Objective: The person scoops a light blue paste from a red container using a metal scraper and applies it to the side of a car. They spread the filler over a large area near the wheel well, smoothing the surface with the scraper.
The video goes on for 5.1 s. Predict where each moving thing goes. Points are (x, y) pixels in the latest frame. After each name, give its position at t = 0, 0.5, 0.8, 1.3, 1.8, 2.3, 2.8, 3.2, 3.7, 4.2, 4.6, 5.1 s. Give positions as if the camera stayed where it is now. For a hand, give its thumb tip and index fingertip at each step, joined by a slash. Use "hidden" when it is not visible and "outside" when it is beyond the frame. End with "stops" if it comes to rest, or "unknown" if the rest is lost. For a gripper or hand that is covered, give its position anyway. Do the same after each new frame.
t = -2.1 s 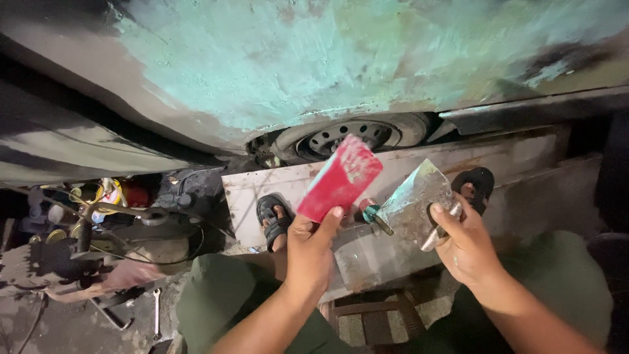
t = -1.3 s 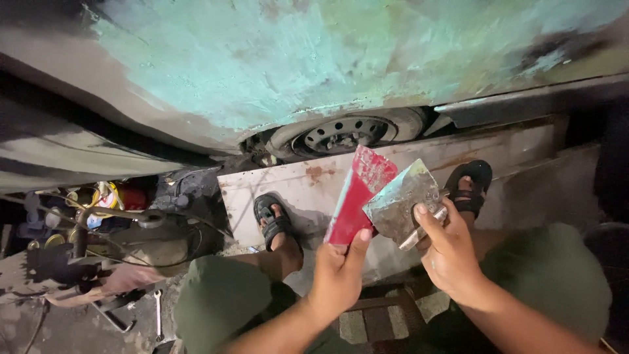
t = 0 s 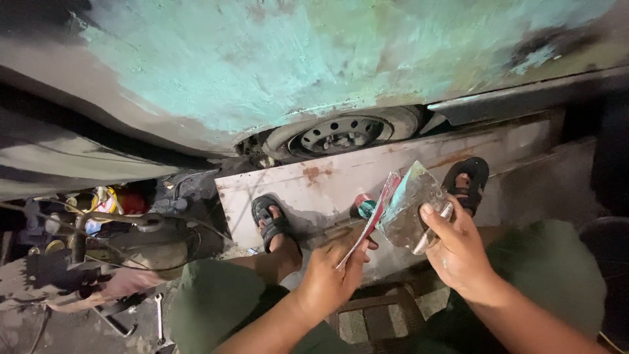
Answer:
red plastic spreader: (371, 218) (369, 223) (368, 227) (371, 230) (371, 235) (365, 235) (351, 212) (345, 212) (331, 201) (329, 197) (338, 201) (351, 212)
metal scraper with handle: (413, 207) (412, 209) (412, 208) (415, 209) (416, 210) (430, 196) (417, 197) (413, 197) (407, 200) (410, 199) (411, 200) (410, 205)
left hand: (362, 248)/(372, 236) (358, 252)/(367, 242) (359, 256)/(368, 249) (360, 259)/(369, 250) (359, 261)/(370, 243) (360, 251)/(364, 265) (350, 239)/(355, 253) (352, 243)/(352, 240) (327, 217)/(351, 214) (320, 215)/(338, 203) (332, 220)/(349, 202) (347, 231)/(361, 222)
right hand: (426, 208)/(422, 202) (426, 208)/(424, 206) (424, 208)/(418, 200) (429, 206)/(420, 190) (434, 208)/(424, 188) (447, 198)/(440, 183) (438, 200)/(434, 190) (431, 198)/(431, 189) (426, 203)/(428, 196) (430, 201)/(427, 189) (427, 202)/(423, 192) (426, 205)/(423, 194)

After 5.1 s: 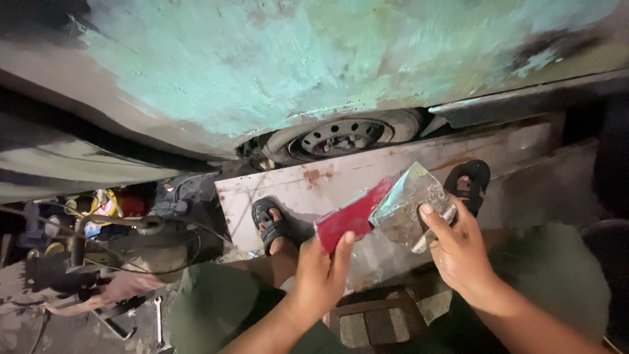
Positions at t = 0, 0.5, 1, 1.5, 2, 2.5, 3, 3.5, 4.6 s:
red plastic spreader: (352, 215) (351, 208) (345, 216) (356, 229) (368, 247) (356, 224) (374, 246) (382, 250) (401, 270)
metal scraper with handle: (412, 207) (447, 193) (422, 204) (410, 217) (410, 226) (432, 198) (416, 209) (416, 205) (414, 197)
left hand: (348, 235)/(362, 226) (345, 225)/(362, 225) (339, 229)/(348, 226) (354, 245)/(350, 254) (371, 261)/(354, 269) (350, 238)/(355, 241) (373, 259)/(357, 267) (376, 265)/(361, 266) (382, 271)/(384, 265)
right hand: (428, 208)/(424, 197) (464, 203)/(464, 194) (437, 204)/(435, 192) (423, 213)/(415, 202) (428, 223)/(423, 209) (448, 198)/(449, 195) (431, 206)/(427, 194) (433, 205)/(430, 197) (428, 201)/(430, 195)

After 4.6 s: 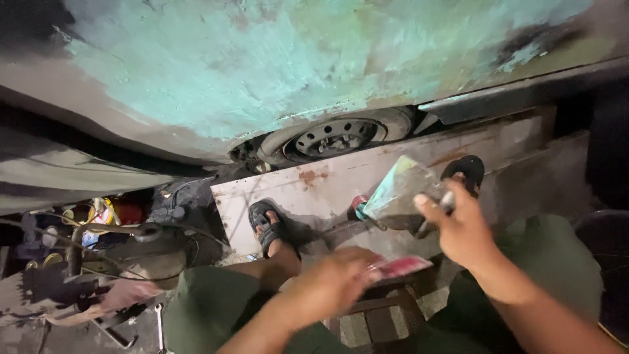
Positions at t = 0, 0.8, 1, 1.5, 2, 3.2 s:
red plastic spreader: (395, 267) (362, 234) (364, 237) (364, 235) (328, 201) (318, 198)
metal scraper with handle: (407, 195) (406, 199) (407, 202) (422, 189) (421, 192) (397, 210)
left hand: (376, 269)/(379, 263) (360, 247)/(347, 260) (361, 254)/(343, 261) (357, 249)/(349, 248) (288, 232)/(318, 193) (324, 214)/(332, 218)
right hand: (420, 198)/(422, 192) (423, 199)/(421, 192) (423, 200)/(421, 190) (442, 194)/(440, 178) (440, 196)/(440, 182) (414, 210)/(409, 196)

